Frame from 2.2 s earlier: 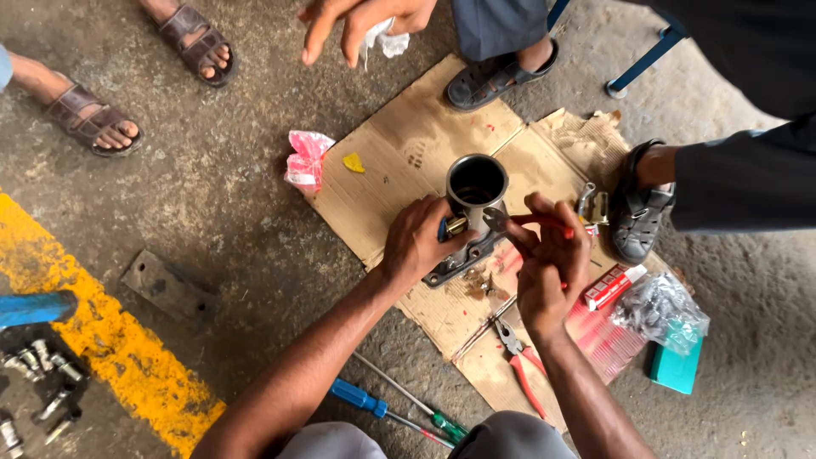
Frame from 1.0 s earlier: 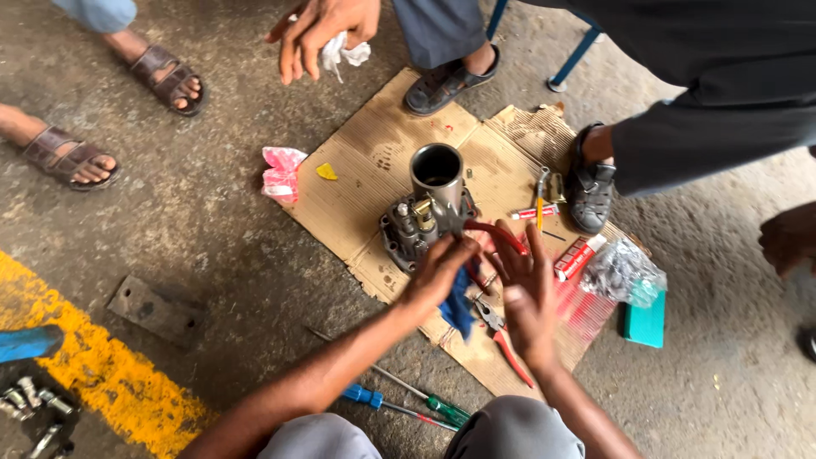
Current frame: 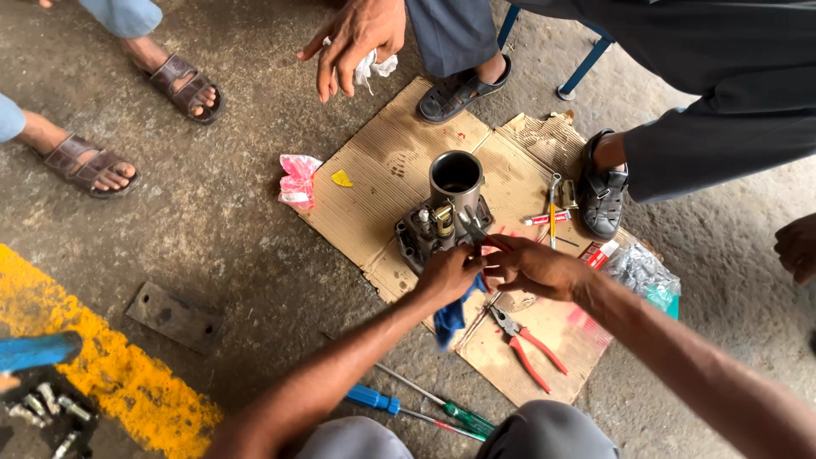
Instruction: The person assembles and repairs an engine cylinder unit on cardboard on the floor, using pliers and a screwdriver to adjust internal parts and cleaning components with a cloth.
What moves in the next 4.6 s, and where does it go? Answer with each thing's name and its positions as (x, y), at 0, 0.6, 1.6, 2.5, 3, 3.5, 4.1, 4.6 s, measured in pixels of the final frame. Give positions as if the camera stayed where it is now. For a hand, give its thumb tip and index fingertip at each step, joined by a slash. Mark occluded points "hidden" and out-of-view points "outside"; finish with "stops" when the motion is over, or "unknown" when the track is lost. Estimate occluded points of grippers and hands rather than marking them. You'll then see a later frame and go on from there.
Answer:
red-handled slip-joint pliers: (479, 240) (478, 229) (485, 224) (472, 213) (495, 227) (495, 223) stops
blue cloth: (451, 315) (474, 295) (435, 223) (453, 319) (424, 332) (440, 220) (445, 226) (441, 226)
left hand: (481, 263)/(477, 261) (491, 241)/(486, 254) (456, 226)/(441, 205) (470, 246)/(472, 259) (486, 290)/(488, 286) (459, 222)/(442, 204) (459, 227)/(446, 207) (456, 230)/(449, 204)
right hand: (490, 270)/(473, 244) (482, 246)/(469, 228) (490, 239)/(478, 229) (491, 227)/(478, 194) (486, 246)/(480, 239) (501, 248)/(497, 242) (499, 234)/(499, 233) (500, 230)/(504, 235)

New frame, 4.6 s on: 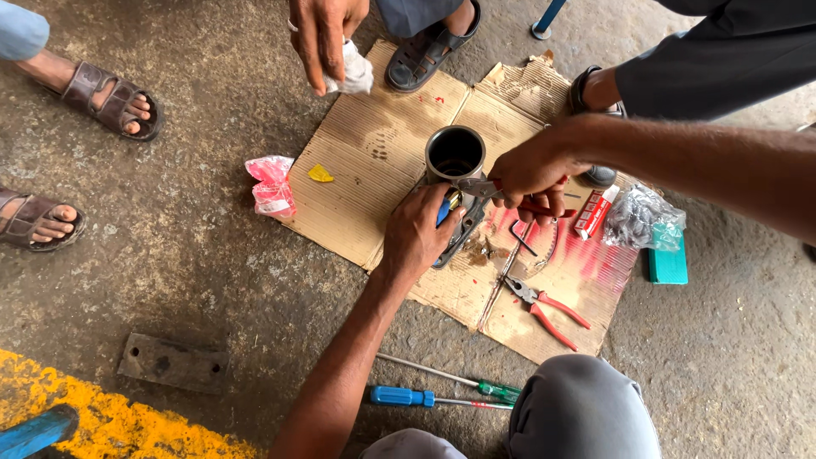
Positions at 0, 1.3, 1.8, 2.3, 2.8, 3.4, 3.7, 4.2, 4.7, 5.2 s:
metal engine cylinder unit: (453, 189) (445, 181) (443, 186) (444, 192) (446, 189) (446, 188) (442, 192) (440, 197) (444, 202) (441, 207)
red-handled slip-joint pliers: (498, 193) (469, 196) (479, 181) (458, 194) (476, 185) (462, 191) (462, 198) (469, 214) (493, 247) (503, 263)
blue cloth: (444, 210) (435, 212) (432, 217) (432, 215) (428, 214) (426, 215) (423, 218) (399, 244) (400, 244) (408, 240)
left hand: (461, 211)/(448, 184) (454, 202)/(437, 190) (450, 208)/(434, 199) (450, 207)/(434, 200) (448, 208)/(431, 198) (447, 205)/(432, 195) (445, 207)/(428, 198) (431, 183)/(420, 188) (440, 209)/(421, 192) (432, 226)/(419, 209)
right hand: (510, 203)/(514, 207) (476, 202)/(476, 204) (488, 203)/(488, 203) (475, 209)/(476, 197) (481, 200)/(477, 191) (477, 210)/(479, 197) (476, 216)/(476, 201) (479, 243)/(480, 236) (501, 266)/(506, 252) (459, 217)/(451, 206)

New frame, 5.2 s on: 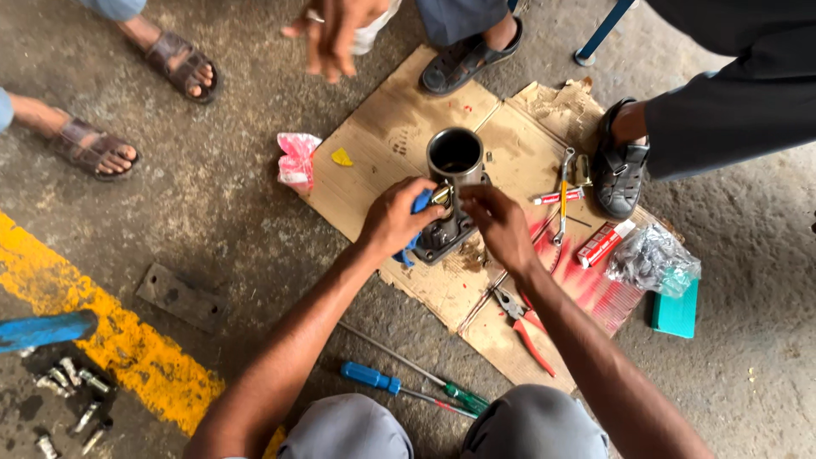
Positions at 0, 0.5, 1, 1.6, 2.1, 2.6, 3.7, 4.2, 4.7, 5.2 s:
metal engine cylinder unit: (450, 191) (443, 200) (454, 202) (461, 208) (459, 206) (463, 203) (468, 193) (461, 208) (445, 219) (446, 238)
red-handled slip-joint pliers: (544, 258) (571, 263) stops
blue cloth: (416, 219) (404, 238) (409, 241) (408, 264) (421, 223) (429, 225) (418, 230) (418, 232) (442, 266) (437, 303)
left hand: (441, 209)/(431, 192) (426, 219)/(419, 197) (437, 216)/(435, 196) (430, 227)/(424, 211) (435, 225)/(436, 201) (436, 225)/(438, 203) (430, 228)/(434, 201) (439, 232)/(432, 205) (387, 243)/(392, 237) (374, 287)/(383, 274)
right hand: (469, 205)/(464, 194) (470, 203)/(457, 192) (476, 156)/(453, 138) (462, 154)/(451, 134) (467, 158)/(446, 134) (461, 157)/(448, 131) (454, 225)/(446, 208) (453, 128)/(436, 144) (430, 141)/(421, 171) (419, 184)/(408, 210)

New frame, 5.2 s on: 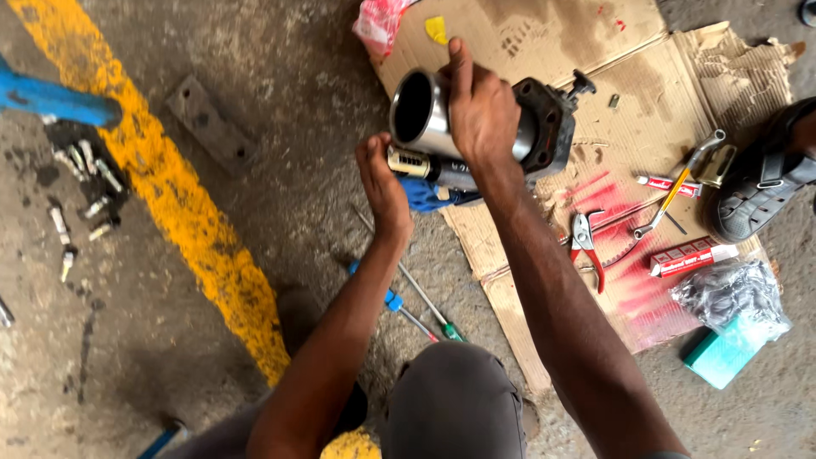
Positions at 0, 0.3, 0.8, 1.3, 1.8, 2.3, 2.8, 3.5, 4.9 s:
metal engine cylinder unit: (469, 134) (478, 139) (537, 122) (554, 98) (546, 83) stops
blue cloth: (423, 194) (425, 198) (489, 174) (490, 152) (416, 156) (621, 130) (539, 100) (442, 212) (468, 160)
left hand: (370, 143)/(387, 137) (372, 146)/(392, 139) (492, 118)/(489, 113) (497, 119)/(515, 89) (464, 121)/(465, 124) (496, 182)/(505, 171) (471, 171)/(479, 172) (439, 128)/(446, 131) (466, 149)/(470, 137)
right hand: (460, 44)/(443, 78) (462, 47)/(448, 80) (598, 20)/(568, 46) (623, 57)/(602, 53) (501, 224)/(484, 205) (629, 141)/(642, 124) (539, 115)/(552, 97) (436, 207)/(433, 193) (466, 168)/(471, 148)

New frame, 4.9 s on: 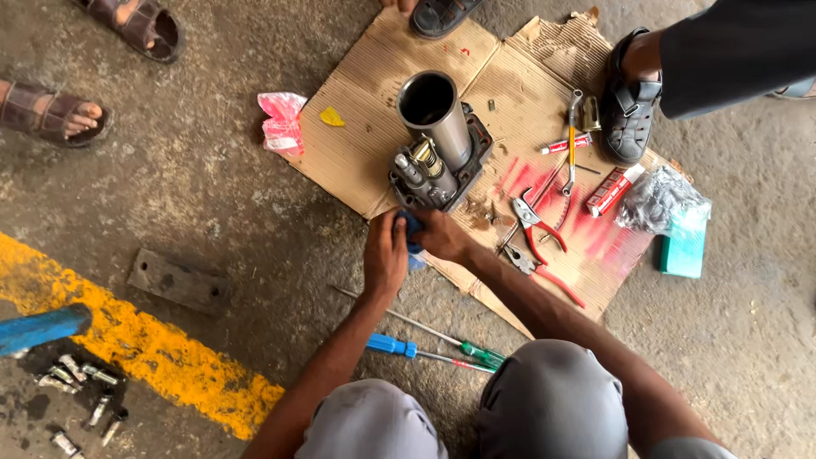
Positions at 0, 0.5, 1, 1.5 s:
blue cloth: (409, 232) (433, 212) (408, 208) (433, 221)
left hand: (403, 225)/(399, 214) (442, 211)/(419, 189) (405, 213)/(403, 202) (435, 227)/(428, 200)
right hand: (411, 238)/(405, 221) (481, 199)/(470, 192) (497, 201)/(486, 196) (491, 222)/(479, 213)

